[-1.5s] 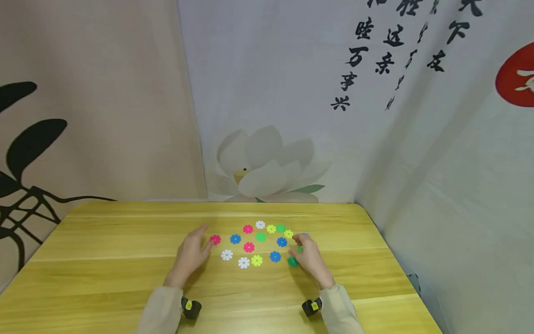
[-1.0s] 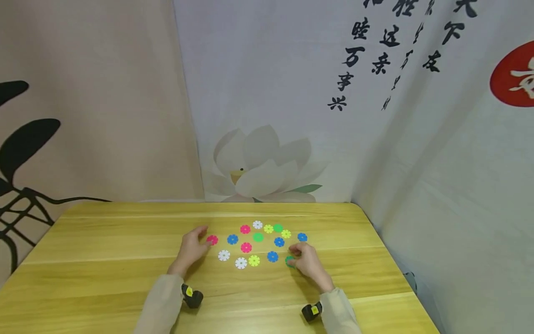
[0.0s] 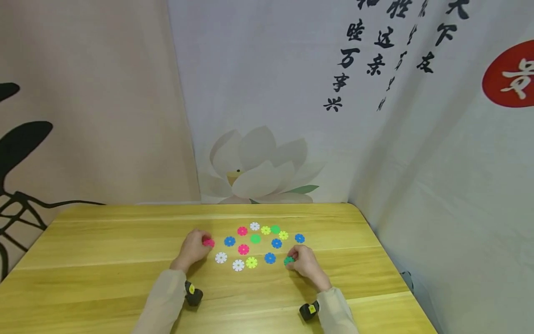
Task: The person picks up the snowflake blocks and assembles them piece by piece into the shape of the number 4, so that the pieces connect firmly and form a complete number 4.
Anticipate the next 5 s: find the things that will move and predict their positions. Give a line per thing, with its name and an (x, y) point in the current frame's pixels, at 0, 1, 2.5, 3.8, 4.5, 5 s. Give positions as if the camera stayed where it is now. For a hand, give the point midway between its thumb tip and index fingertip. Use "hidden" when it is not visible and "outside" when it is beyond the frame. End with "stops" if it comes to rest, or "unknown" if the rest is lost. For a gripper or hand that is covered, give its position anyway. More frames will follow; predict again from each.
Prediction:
pink snowflake block: (209, 243) (212, 246) (245, 254) (244, 254) (246, 261) (245, 255)
dark green snowflake block: (289, 261) (284, 257) (257, 254) (255, 254) (255, 260) (255, 251)
left hand: (206, 243) (206, 247) (239, 253) (238, 255) (240, 259) (241, 252)
right hand: (282, 262) (282, 257) (255, 254) (254, 253) (254, 259) (259, 248)

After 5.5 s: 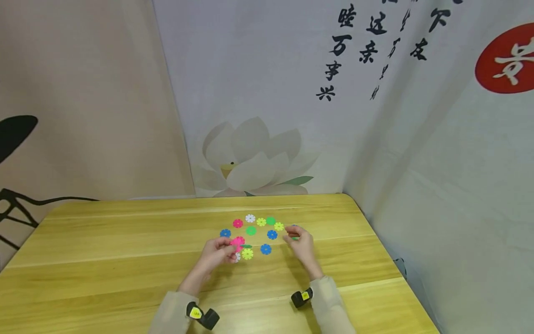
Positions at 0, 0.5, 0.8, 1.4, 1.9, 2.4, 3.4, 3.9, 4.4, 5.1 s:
light green snowflake block: (295, 239) (291, 239) (292, 240) (293, 242) (283, 242) (270, 245) (256, 247) (255, 251) (254, 247) (250, 243)
right hand: (279, 233) (286, 236) (287, 239) (290, 241) (282, 241) (268, 245) (254, 247) (252, 250) (252, 245) (248, 243)

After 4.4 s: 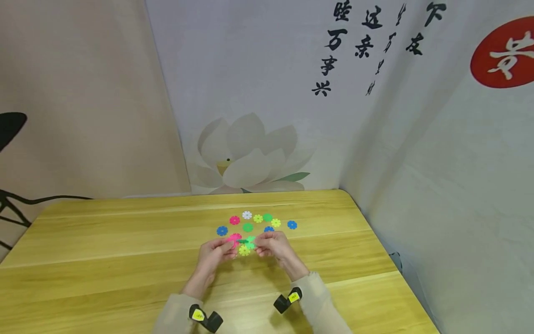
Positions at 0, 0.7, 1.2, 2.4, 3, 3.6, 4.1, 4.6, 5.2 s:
pink snowflake block: (233, 242) (228, 239) (221, 237) stops
dark green snowflake block: (243, 241) (237, 239) (231, 237) stops
light green snowflake block: (250, 243) (246, 240) (240, 239) (236, 239) stops
blue snowflake block: (292, 225) (292, 225) hidden (291, 223) (292, 224) (291, 227) (270, 230) (250, 234) (246, 236)
right hand: (249, 242) (244, 240) (263, 225) (286, 223) (287, 226) (288, 226) (270, 230) (251, 234) (246, 235)

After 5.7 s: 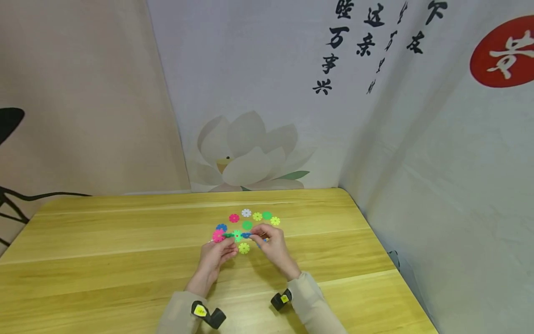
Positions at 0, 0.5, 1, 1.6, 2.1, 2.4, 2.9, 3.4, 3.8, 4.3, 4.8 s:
pink snowflake block: (219, 237) (217, 236) (216, 227) (209, 229) stops
dark green snowflake block: (229, 235) (227, 235) (225, 228) (218, 229) (216, 230) (215, 230) (216, 230) (217, 232) stops
light green snowflake block: (237, 236) (236, 236) (235, 229) (227, 228) (225, 228) (225, 228) (225, 229) (227, 230) stops
blue snowflake block: (246, 235) (245, 235) (242, 230) (236, 228) (234, 227) (234, 226) (235, 228) (236, 229) (237, 231) (237, 233) (237, 237)
blue snowflake block: (262, 243) (262, 243) (262, 243) (262, 243) (262, 243) (263, 242) (260, 239) (249, 233) (247, 234) (246, 236) (246, 239)
left hand: (230, 239) (230, 239) (230, 232) (225, 231) (222, 231) (222, 231) (223, 232) (223, 233) (223, 234) (225, 235) (226, 237)
right hand: (246, 235) (244, 235) (242, 232) (256, 232) (257, 243) (258, 244) (256, 237) (246, 231) (244, 232) (243, 234) (243, 236)

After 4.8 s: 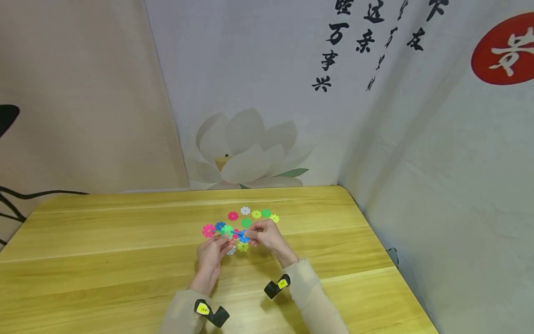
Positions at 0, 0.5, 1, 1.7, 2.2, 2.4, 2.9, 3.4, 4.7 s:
yellow snowflake block: (275, 218) (275, 218) (275, 218) (275, 218) (274, 217) (274, 217) (273, 220) (259, 224) (247, 227)
right hand: (241, 234) (244, 228) (259, 219) (273, 215) (269, 218) (269, 219) (270, 218) (258, 226) (246, 230)

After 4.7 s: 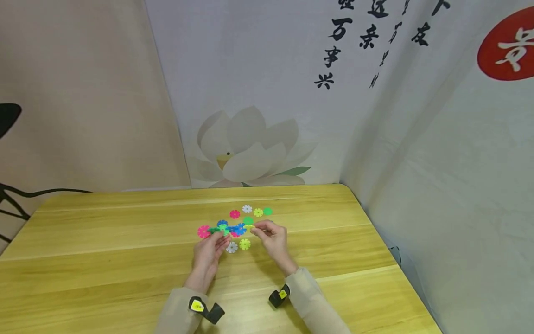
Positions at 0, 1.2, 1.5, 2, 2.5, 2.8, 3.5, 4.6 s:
pink snowflake block: (204, 232) (201, 226) (199, 226) (195, 226) stops
light green snowflake block: (223, 229) (219, 225) (217, 225) (213, 226) stops
blue snowflake block: (269, 225) (269, 225) (269, 225) (269, 225) (269, 224) (269, 224) (268, 227) (251, 234)
left hand: (219, 232) (230, 227) (229, 227) (226, 229) stops
right hand: (248, 229) (245, 227) (243, 228) (258, 220) (264, 222) (264, 224) (265, 225) (246, 236)

